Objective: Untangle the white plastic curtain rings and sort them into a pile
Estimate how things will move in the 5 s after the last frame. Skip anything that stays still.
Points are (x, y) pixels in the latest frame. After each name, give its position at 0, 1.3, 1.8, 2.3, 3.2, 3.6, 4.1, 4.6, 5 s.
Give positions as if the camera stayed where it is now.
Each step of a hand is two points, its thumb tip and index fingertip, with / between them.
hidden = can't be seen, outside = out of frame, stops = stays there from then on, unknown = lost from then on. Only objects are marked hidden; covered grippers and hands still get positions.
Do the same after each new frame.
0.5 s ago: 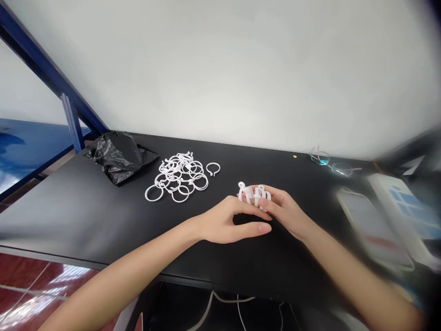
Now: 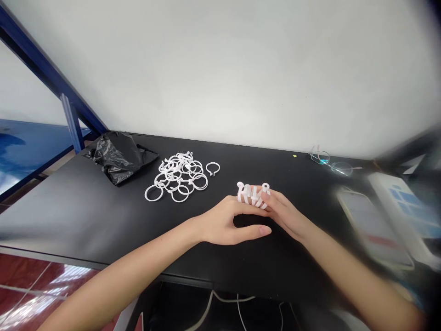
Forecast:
bunch of white curtain rings: (253, 195) (252, 196) (253, 196) (256, 204) (256, 214) (259, 210) (264, 201) (262, 209) (255, 217)
left hand: (270, 234)/(278, 222) (265, 208)/(276, 223) (266, 213)/(275, 225) (268, 249)/(280, 246) (270, 269)/(280, 246) (271, 259)/(277, 248) (267, 217)/(266, 209) (258, 202)/(268, 231) (267, 219)/(268, 232)
right hand: (257, 193)/(242, 190) (262, 189)/(251, 178) (258, 199)/(250, 177) (248, 210)/(241, 197) (249, 195)/(238, 206) (252, 191)/(245, 204) (257, 185)/(254, 190) (260, 186)/(250, 196) (253, 201)/(239, 196)

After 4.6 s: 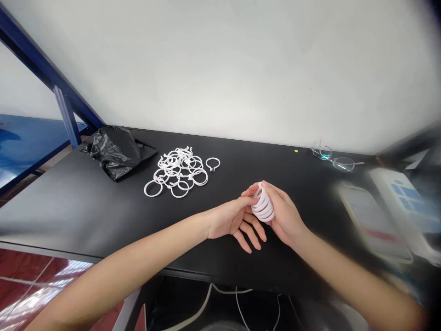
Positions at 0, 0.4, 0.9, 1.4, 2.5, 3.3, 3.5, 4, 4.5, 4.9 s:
bunch of white curtain rings: (263, 204) (256, 212) (247, 195) (249, 206) (244, 209) (245, 205) (243, 206) (246, 212) (245, 205) (250, 196)
left hand: (259, 197)/(269, 226) (268, 214)/(269, 228) (254, 196)/(255, 192) (246, 208)/(255, 207) (237, 203)/(248, 194) (235, 202)/(236, 205) (234, 200)/(236, 205) (249, 211)/(240, 215) (244, 211)/(251, 188) (236, 194)/(235, 197)
right hand: (261, 181)/(250, 191) (254, 196)/(240, 191) (241, 224)/(249, 200) (240, 229)/(242, 219) (249, 199)/(248, 217) (247, 203)/(250, 216) (245, 203)/(250, 224) (256, 218)/(264, 245) (233, 231)/(237, 223) (245, 204)/(241, 209)

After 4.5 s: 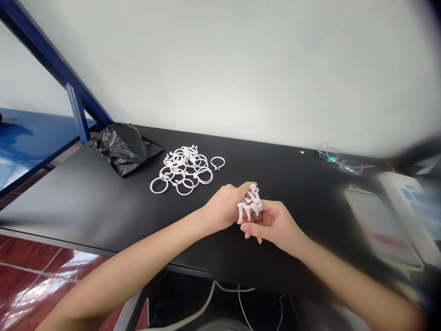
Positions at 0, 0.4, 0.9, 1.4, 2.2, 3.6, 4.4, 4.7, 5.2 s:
bunch of white curtain rings: (250, 205) (255, 196) (268, 199) (275, 174) hidden hidden hidden hidden hidden
pile of white curtain rings: (183, 169) (183, 169) (183, 169) (183, 169) (190, 175) (248, 187) (253, 184) stops
white curtain ring: hidden hidden hidden hidden hidden hidden (241, 218) (242, 202) (239, 199)
left hand: (248, 211)/(256, 188) (241, 193)/(239, 196) (257, 193)/(244, 216) (223, 174)/(223, 168) (190, 156)/(188, 142) (216, 177)/(223, 172) (247, 214)/(244, 213) (245, 198)/(245, 185) (248, 211)/(248, 203)
right hand: (238, 229)/(242, 222) (250, 203)/(246, 208) (266, 206)/(266, 232) (270, 174)/(264, 185) (190, 193)/(199, 155) (264, 195)/(259, 178) (251, 215)/(244, 206) (256, 210)/(256, 206) (255, 212)/(248, 209)

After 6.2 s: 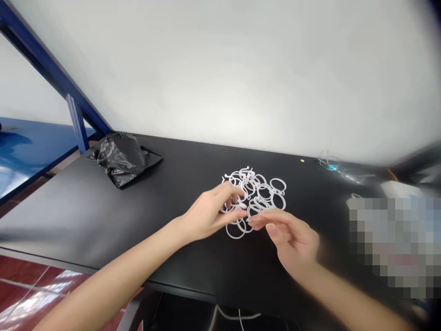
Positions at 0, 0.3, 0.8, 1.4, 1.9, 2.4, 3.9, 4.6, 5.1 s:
white curtain ring: (234, 203) (210, 188) (178, 168) stops
white curtain ring: (229, 208) (229, 208) (229, 208) (232, 210) (235, 209) (238, 207) (242, 207) (209, 179) (186, 177)
left hand: (245, 212)/(241, 197) (198, 162)/(195, 163) (207, 176)/(209, 177) (216, 199)/(230, 200) (230, 210)/(234, 199) (239, 217)/(242, 202) (245, 220)/(247, 199) (225, 184)/(214, 177) (203, 171)/(193, 169)
right hand: (264, 224)/(259, 217) (273, 221)/(263, 219) (270, 221)/(265, 213) (269, 212)/(264, 213) (271, 211)/(265, 214) (255, 215)/(254, 211) (257, 213)/(255, 212) (256, 216)/(253, 203) (265, 210)/(257, 208)

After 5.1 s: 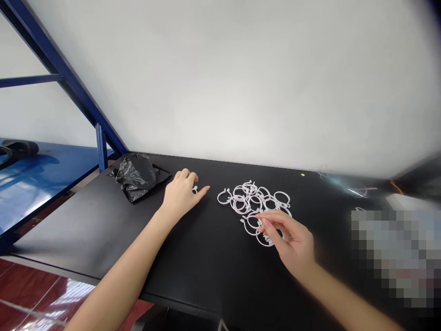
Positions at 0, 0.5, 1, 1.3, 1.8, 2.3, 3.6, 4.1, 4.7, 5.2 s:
white curtain ring: (224, 197) (224, 196) (243, 218) (242, 219) (239, 231) (231, 218) (196, 187) stops
white curtain ring: hidden hidden hidden hidden hidden hidden (236, 211) (240, 212) (239, 218) (238, 220)
white curtain ring: hidden hidden hidden hidden hidden hidden (231, 214) (227, 244) stops
left hand: (208, 186)/(199, 184) (227, 196)/(226, 199) (241, 209)/(239, 217) (239, 207)/(241, 217) (256, 251)/(251, 227) (244, 223)/(234, 220) (240, 211)/(243, 213) (241, 203)/(239, 214) (240, 210)/(244, 231) (249, 224)/(247, 203)
right hand: (266, 223)/(258, 220) (266, 223)/(258, 219) (261, 226)/(260, 219) (261, 227)/(255, 221) (253, 242)/(245, 237) (251, 240)/(245, 229) (259, 232)/(251, 231) (254, 230)/(250, 221) (256, 230)/(253, 224) (255, 232)/(251, 230)

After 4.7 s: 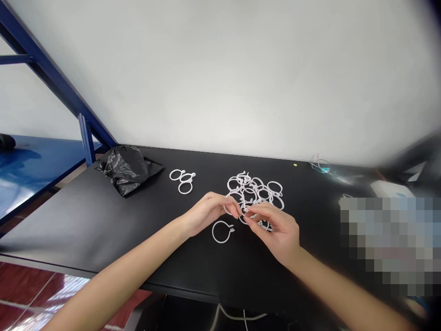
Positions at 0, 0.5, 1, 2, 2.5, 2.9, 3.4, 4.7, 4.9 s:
white curtain ring: (232, 206) (231, 208) (235, 215) (178, 180) stops
white curtain ring: (221, 232) (221, 232) (225, 229) (232, 223) (239, 214) (238, 214) (238, 215) (186, 175) (186, 175)
left hand: (233, 199)/(237, 219) (242, 211)/(240, 192) (239, 218)/(235, 227) (225, 198)/(226, 186) (238, 215)/(245, 210) (240, 215)/(247, 213) (241, 214)/(239, 222) (231, 202)/(236, 193) (233, 208)/(236, 206)
right hand: (250, 218)/(247, 212) (248, 220)/(244, 218) (241, 228)/(236, 230) (238, 234)/(233, 241) (245, 224)/(243, 221) (246, 221)/(241, 222) (245, 221)/(239, 221) (253, 217)/(247, 212) (252, 217)/(246, 212)

